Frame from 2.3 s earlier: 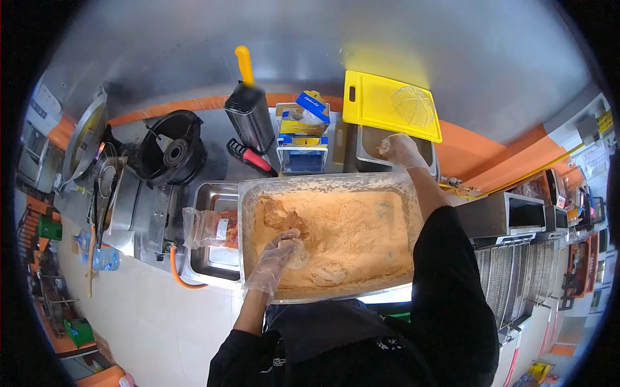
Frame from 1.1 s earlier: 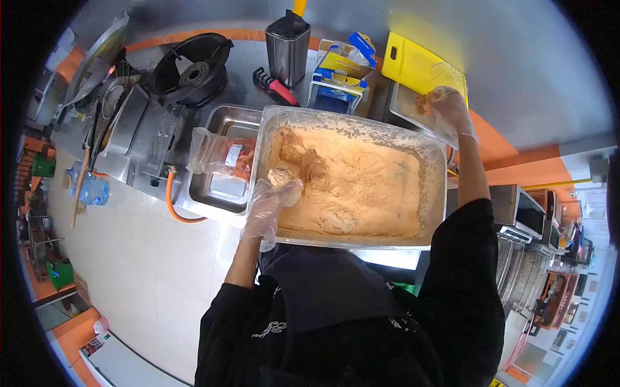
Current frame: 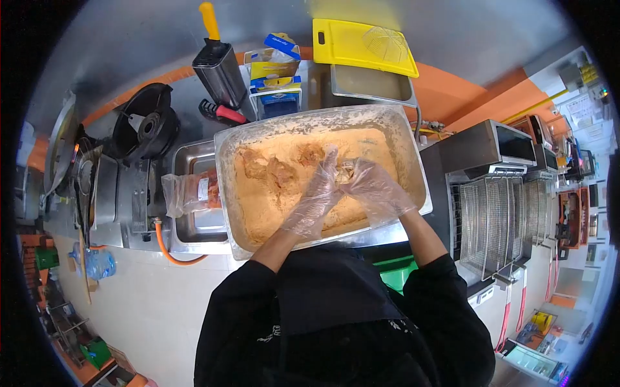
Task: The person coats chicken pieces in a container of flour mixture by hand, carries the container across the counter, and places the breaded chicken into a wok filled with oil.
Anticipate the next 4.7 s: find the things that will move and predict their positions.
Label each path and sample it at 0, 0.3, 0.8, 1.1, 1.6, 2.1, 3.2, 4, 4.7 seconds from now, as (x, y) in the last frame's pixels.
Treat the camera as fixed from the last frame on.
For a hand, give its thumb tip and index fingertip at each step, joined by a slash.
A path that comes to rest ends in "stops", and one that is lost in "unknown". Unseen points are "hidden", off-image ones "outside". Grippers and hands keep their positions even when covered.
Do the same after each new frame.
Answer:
plump chicken piece: (345, 171) (359, 171) (382, 160) (391, 140) (362, 81) (356, 88) (346, 112) (282, 202) (282, 202)
long chicken piece: (322, 217) (322, 217) (322, 217) (322, 217) (319, 214) (313, 212) (266, 207) (340, 167) (352, 177)
left hand: (361, 183)/(346, 147) (343, 193)/(330, 157) (310, 216)/(313, 207) (314, 216)/(314, 205) (308, 217)/(302, 210) (317, 212)/(303, 207) (277, 206)/(262, 212) (332, 161)/(337, 162) (352, 179)/(350, 166)
right hand: (345, 190)/(344, 167) (358, 176)/(358, 163) (379, 160)/(383, 156) (390, 138)/(389, 132) (362, 77)/(364, 77) (355, 86)/(359, 84) (350, 112)/(345, 109) (361, 187)/(362, 186) (371, 172)/(371, 167)

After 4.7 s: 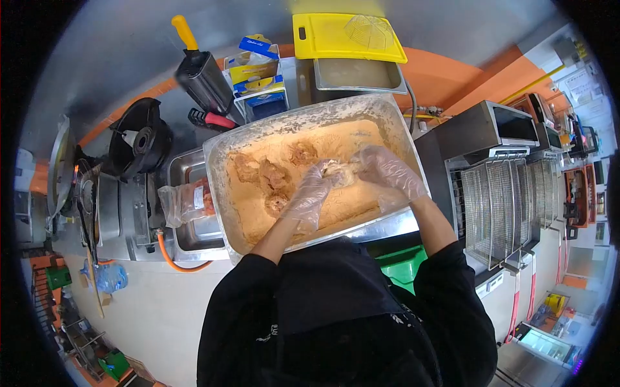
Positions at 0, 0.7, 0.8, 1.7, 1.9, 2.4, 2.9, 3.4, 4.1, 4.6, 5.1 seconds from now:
long chicken piece: (344, 172) (375, 144) (374, 139) (389, 124) (382, 85) (358, 83) (347, 76) (357, 69) (323, 202) stops
thin chicken piece: hidden hidden hidden hidden hidden (312, 203) (316, 206) (318, 203) (292, 178) (365, 156) (385, 129)
left hand: (341, 175)/(339, 162) (305, 230)/(302, 226) (310, 230)/(306, 226) (319, 208)/(317, 208) (316, 211)/(314, 211) (313, 209)/(309, 210) (319, 207)/(312, 208) (320, 206)/(316, 205) (294, 170)/(294, 160) (321, 154)/(324, 144) (276, 195)/(276, 183)
right hand: (361, 166)/(361, 161) (380, 136)/(384, 132) (381, 136)/(384, 131) (395, 114)/(400, 109) (388, 75)/(396, 70) (354, 79)/(359, 76) (354, 61)/(358, 59) (360, 57)/(365, 55) (330, 187)/(340, 180) (368, 147)/(369, 149) (386, 124)/(384, 121)

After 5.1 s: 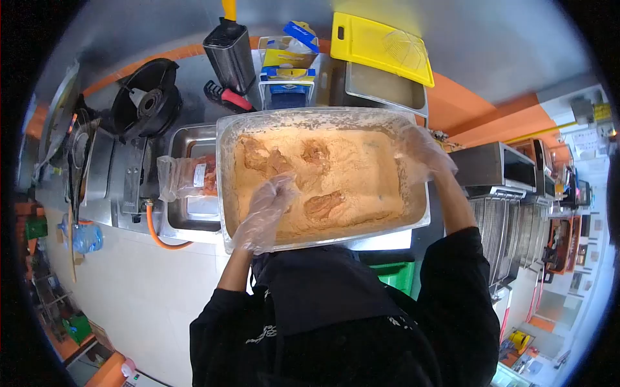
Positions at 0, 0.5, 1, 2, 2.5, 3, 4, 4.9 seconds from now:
thin chicken piece: (403, 147) (367, 83) (371, 88) (307, 156) (376, 179) hidden hidden hidden
left hand: (288, 190)/(290, 178) (249, 196)/(252, 183) (252, 197)/(253, 184) (252, 213)/(249, 207) (249, 227)/(247, 225) (282, 219)/(280, 220) (242, 140)/(239, 154) (262, 175)/(263, 174)
right hand: (405, 143)/(403, 140) (384, 80)/(383, 78) (377, 87)/(380, 86) (330, 147)/(329, 145) (331, 198)/(331, 195) (325, 218)/(326, 215) (330, 148)/(331, 142) (308, 173)/(296, 167)

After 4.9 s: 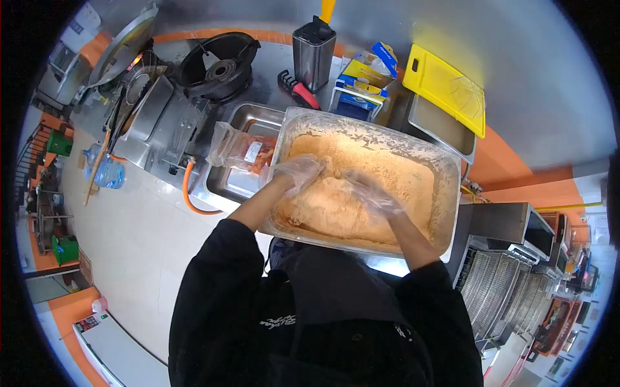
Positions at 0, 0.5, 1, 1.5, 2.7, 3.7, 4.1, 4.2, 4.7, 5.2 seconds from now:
left hand: (314, 171)/(315, 170) (315, 184)/(314, 181) (318, 186)/(317, 182) (317, 185)/(314, 184) (321, 169)/(326, 181) (319, 149)/(314, 150) (317, 159)/(321, 156) (316, 166)/(321, 162) (307, 180)/(309, 175) (315, 175)/(316, 184)
right hand: (359, 181)/(348, 173) (356, 184)/(358, 176) (370, 204)/(368, 183) (368, 190)/(368, 189) (376, 186)/(365, 179) (372, 151)/(366, 150) (367, 157)/(363, 150) (368, 170)/(362, 160) (367, 197)/(369, 198) (367, 180)/(356, 183)

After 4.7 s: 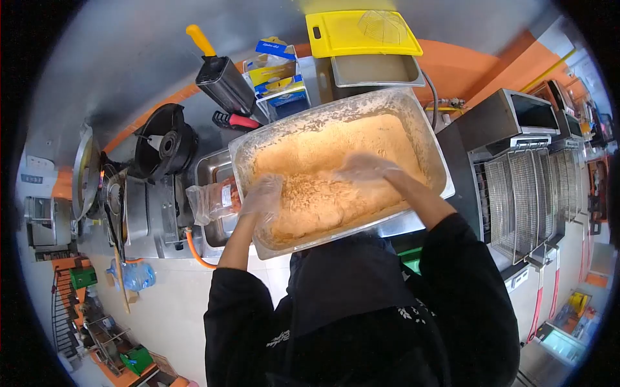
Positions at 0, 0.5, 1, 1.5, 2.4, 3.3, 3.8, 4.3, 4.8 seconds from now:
left hand: (279, 194)/(279, 188) (284, 185)/(289, 192) (273, 148)/(273, 150) (281, 186)/(279, 181) (287, 206)/(288, 206) (279, 177)/(278, 172) (276, 151)/(280, 154) (289, 181)/(285, 178) (293, 173)/(299, 179)
right hand: (333, 179)/(341, 178) (330, 162)/(325, 170) (338, 142)/(339, 130) (334, 171)/(332, 166) (330, 176)/(325, 168) (349, 162)/(349, 160) (327, 136)/(329, 134) (327, 156)/(322, 149) (320, 160)/(317, 159)

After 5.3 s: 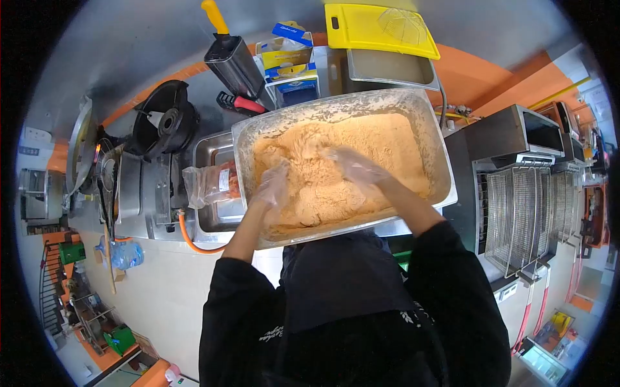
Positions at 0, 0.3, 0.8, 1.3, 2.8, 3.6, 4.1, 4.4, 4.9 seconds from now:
left hand: (279, 175)/(289, 172) (302, 191)/(301, 196) (293, 176)/(293, 172) (304, 205)/(303, 204) (299, 180)/(306, 173) (345, 151)/(344, 135) (347, 136)/(351, 129) (358, 158)/(359, 160) (378, 173)/(384, 170)
right hand: (330, 155)/(329, 153) (323, 179)/(323, 176) (326, 162)/(323, 158) (333, 204)/(336, 206) (335, 162)/(319, 162) (353, 174)/(345, 162) (347, 185)/(345, 186) (367, 152)/(379, 142) (370, 148)/(386, 136)

